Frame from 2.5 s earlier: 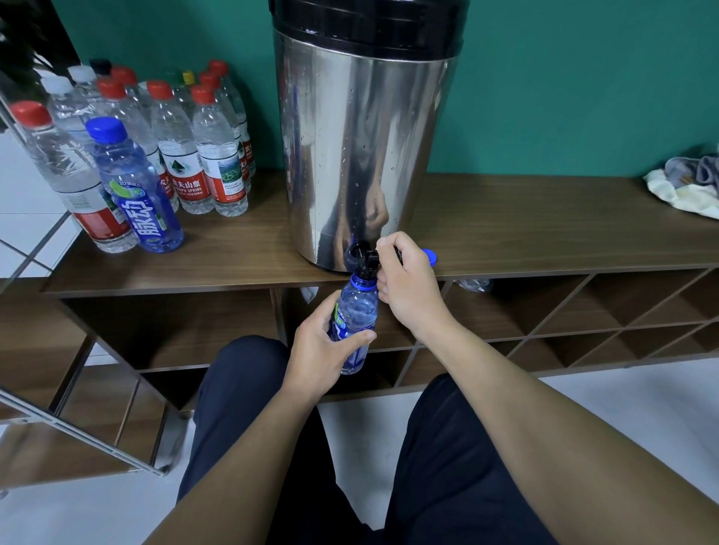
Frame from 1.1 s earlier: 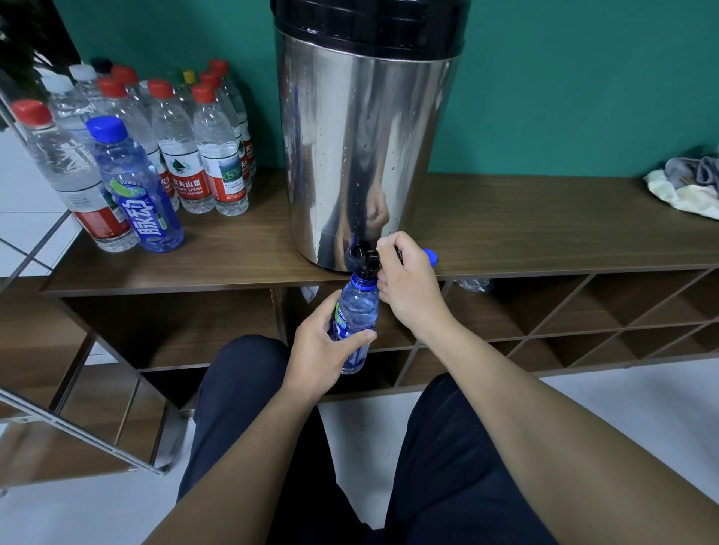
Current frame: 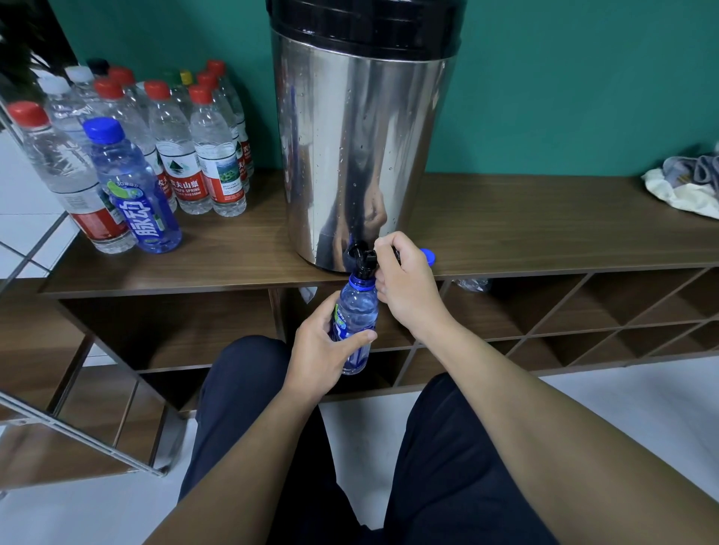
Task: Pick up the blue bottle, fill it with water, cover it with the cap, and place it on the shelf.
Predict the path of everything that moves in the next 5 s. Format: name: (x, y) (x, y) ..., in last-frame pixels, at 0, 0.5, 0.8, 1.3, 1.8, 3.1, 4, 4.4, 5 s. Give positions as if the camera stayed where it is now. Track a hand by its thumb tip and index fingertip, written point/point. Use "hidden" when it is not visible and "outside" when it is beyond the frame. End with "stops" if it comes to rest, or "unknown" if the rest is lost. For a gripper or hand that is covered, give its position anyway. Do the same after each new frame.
blue drink bottle: (355, 324) (354, 323) (355, 321) (354, 321) (355, 321) (363, 326) (385, 330) (389, 332) (337, 292)
blue bottle cap: (427, 257) (427, 257) (427, 257) hidden hidden (425, 258) (414, 273) (408, 286) (352, 229)
left hand: (376, 333)/(361, 291) (375, 334)/(361, 292) (377, 333)/(361, 292) (377, 333)/(354, 293) (378, 333)/(352, 293) (384, 342)/(358, 304) (404, 351)/(382, 305) (408, 355)/(384, 296) (365, 318)/(329, 252)
right hand: (379, 242)/(380, 262) (378, 242)/(384, 264) (376, 237)/(383, 263) (374, 238)/(376, 260) (377, 237)/(377, 260) (420, 265)/(423, 253) (414, 282)/(407, 273) (421, 291)/(389, 279) (342, 249)/(326, 196)

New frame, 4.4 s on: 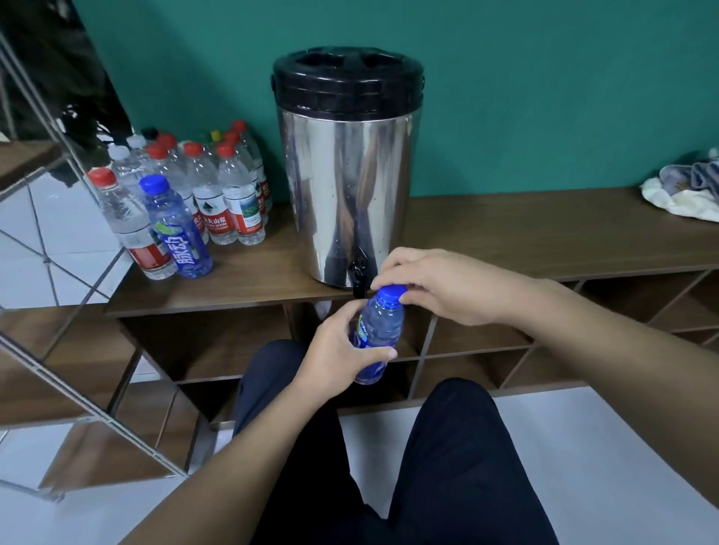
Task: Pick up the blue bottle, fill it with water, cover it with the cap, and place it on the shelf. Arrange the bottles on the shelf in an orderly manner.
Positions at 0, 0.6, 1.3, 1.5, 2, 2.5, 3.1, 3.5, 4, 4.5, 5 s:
blue drink bottle: (379, 334) (318, 299) (250, 272) (232, 250) (220, 217) (223, 210) (222, 212) (224, 210) (220, 197) outside hidden
blue bottle cap: (391, 294) (322, 248) (252, 224) (231, 205) (213, 180) (215, 173) (214, 175) (217, 178) (216, 169) outside hidden
blue drink bottle: (178, 229) (178, 229) (178, 229) (178, 229) (178, 229) (178, 229) (192, 229) (199, 235) (195, 228) outside hidden
left hand: (397, 354)/(377, 305) (355, 321)/(326, 269) (295, 289)/(265, 249) (280, 268)/(246, 235) (246, 244)/(231, 210) (162, 166)/(153, 148) (194, 193)/(182, 185) (211, 239)/(197, 225) (207, 223)/(192, 212) outside unknown
right hand: (401, 298)/(375, 289) (326, 264)/(316, 226) (265, 227)/(281, 221) (240, 213)/(256, 210) (229, 227)/(234, 192) (228, 218)/(234, 182) (226, 220)/(236, 183) (226, 251)/(242, 215) (216, 238)/(238, 212) outside unknown

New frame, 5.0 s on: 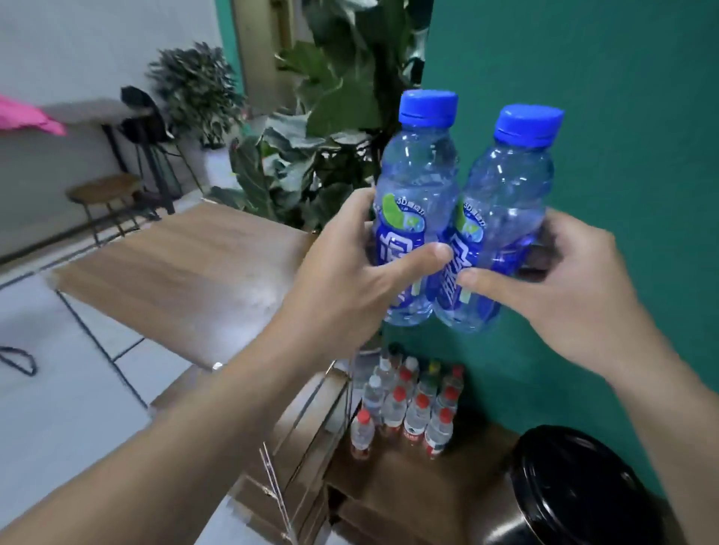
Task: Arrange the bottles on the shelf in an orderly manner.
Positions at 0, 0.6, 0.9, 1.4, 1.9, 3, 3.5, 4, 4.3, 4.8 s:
blue drink bottle: (494, 225) (216, 171) (201, 181) (185, 187) (182, 192) stops
blue bottle cap: (528, 125) (180, 90) (162, 108) (143, 116) stops
blue drink bottle: (413, 211) (161, 149) (161, 167) (125, 171) (132, 175) stops
red-capped water bottle: (362, 434) (362, 434) (362, 434) (362, 434) (362, 434) (362, 427) (376, 425) (408, 346) (271, 216) (174, 186)
red-capped water bottle: (438, 433) (438, 433) (438, 433) (438, 433) (438, 433) (437, 427) (438, 437) (478, 359) (437, 258) (296, 209)
left hand: (428, 255)/(408, 217) (150, 176)/(160, 152) (147, 187)/(155, 164) (115, 185)/(88, 170) (302, 244)/(301, 257) (378, 445)/(361, 418) (390, 431)/(373, 407) (430, 355)/(417, 321) (326, 207)/(328, 159) (200, 166)/(206, 145)
right hand: (462, 280)/(479, 235) (158, 193)/(200, 174) (146, 199)/(188, 180) (130, 208)/(189, 186) (355, 282)/(336, 289) (420, 435)/(443, 419) (428, 440)/(443, 435) (452, 361)/(487, 331) (367, 232)/(394, 202) (202, 173)/(230, 159)

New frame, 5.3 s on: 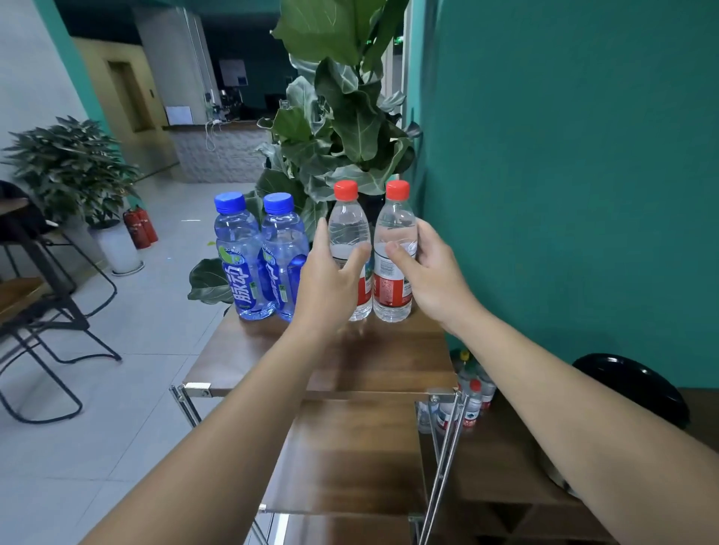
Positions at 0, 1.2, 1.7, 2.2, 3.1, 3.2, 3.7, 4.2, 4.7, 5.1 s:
white-capped water bottle: (427, 397) (427, 397) (428, 402) (449, 408) (506, 301) (440, 295) (230, 290) (219, 295) stops
red-capped water bottle: (469, 403) (469, 403) (468, 401) (485, 412) (560, 317) (495, 307) (282, 293) (272, 293) stops
left hand: (367, 242)/(352, 221) (475, 377)/(459, 368) (437, 392)/(428, 385) (461, 391)/(448, 386) (536, 230)/(532, 236) (463, 225)/(464, 230) (220, 221)/(230, 219) (211, 223)/(217, 223) (258, 270)/(221, 218) (532, 320)/(536, 318)
right hand: (386, 240)/(389, 223) (492, 380)/(497, 371) (472, 388)/(471, 384) (490, 398)/(490, 392) (590, 235)/(564, 256) (516, 226)/(497, 248) (258, 223)/(255, 230) (238, 248)/(249, 223) (321, 290)/(337, 240) (515, 341)/(503, 314)

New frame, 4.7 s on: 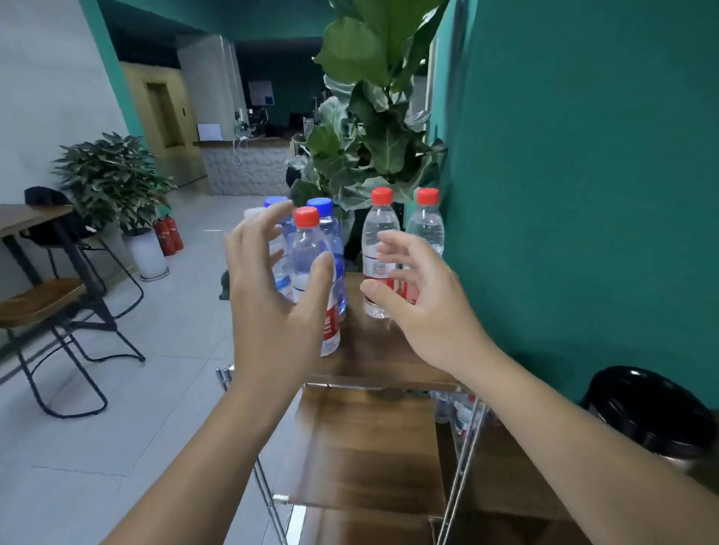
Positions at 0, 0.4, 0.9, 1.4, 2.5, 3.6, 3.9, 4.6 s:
red-capped water bottle: (469, 416) (469, 416) (469, 416) (468, 416) (567, 359) (392, 277) (389, 279) (398, 279)
red-capped water bottle: (504, 397) (504, 397) (504, 397) (503, 398) (596, 368) (429, 283) stops
left hand: (318, 259)/(291, 213) (559, 317)/(563, 315) (510, 396)/(513, 407) (484, 401)/(470, 394) (589, 332)/(585, 339) (407, 210)/(407, 222) (404, 220)/(401, 222) (580, 254)/(579, 246)
right hand: (367, 281)/(381, 238) (541, 339)/(531, 313) (532, 408)/(529, 396) (505, 391)/(509, 381) (616, 326)/(608, 330) (437, 216)/(426, 228) (432, 222)/(425, 223) (547, 288)/(550, 272)

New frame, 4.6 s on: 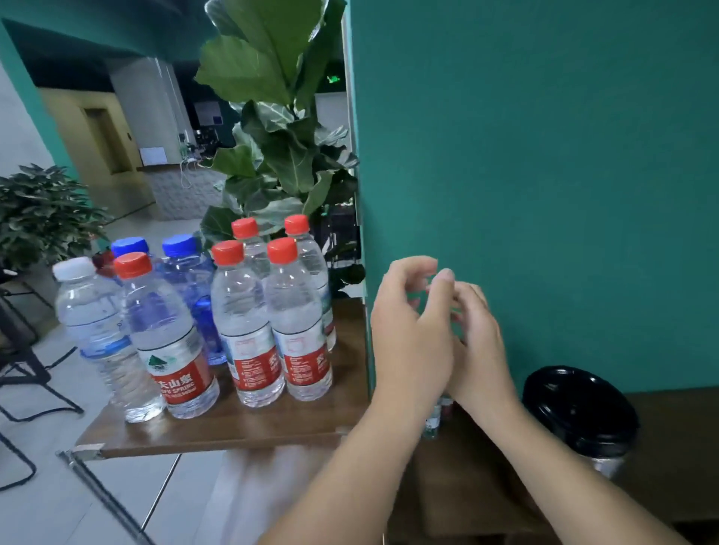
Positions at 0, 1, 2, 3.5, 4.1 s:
white-capped water bottle: hidden (398, 405) (443, 432) (228, 473) (227, 461)
green-capped water bottle: hidden (435, 404) (472, 441) (261, 478) (264, 455)
left hand: (443, 277)/(441, 268) (412, 406)/(391, 389) (444, 421)/(440, 416) (229, 450)/(231, 439) (237, 440)/(229, 424)
right hand: (427, 312)/(425, 296) (434, 403)/(438, 381) (474, 422)/(471, 413) (248, 459)/(243, 447) (246, 446)/(250, 424)

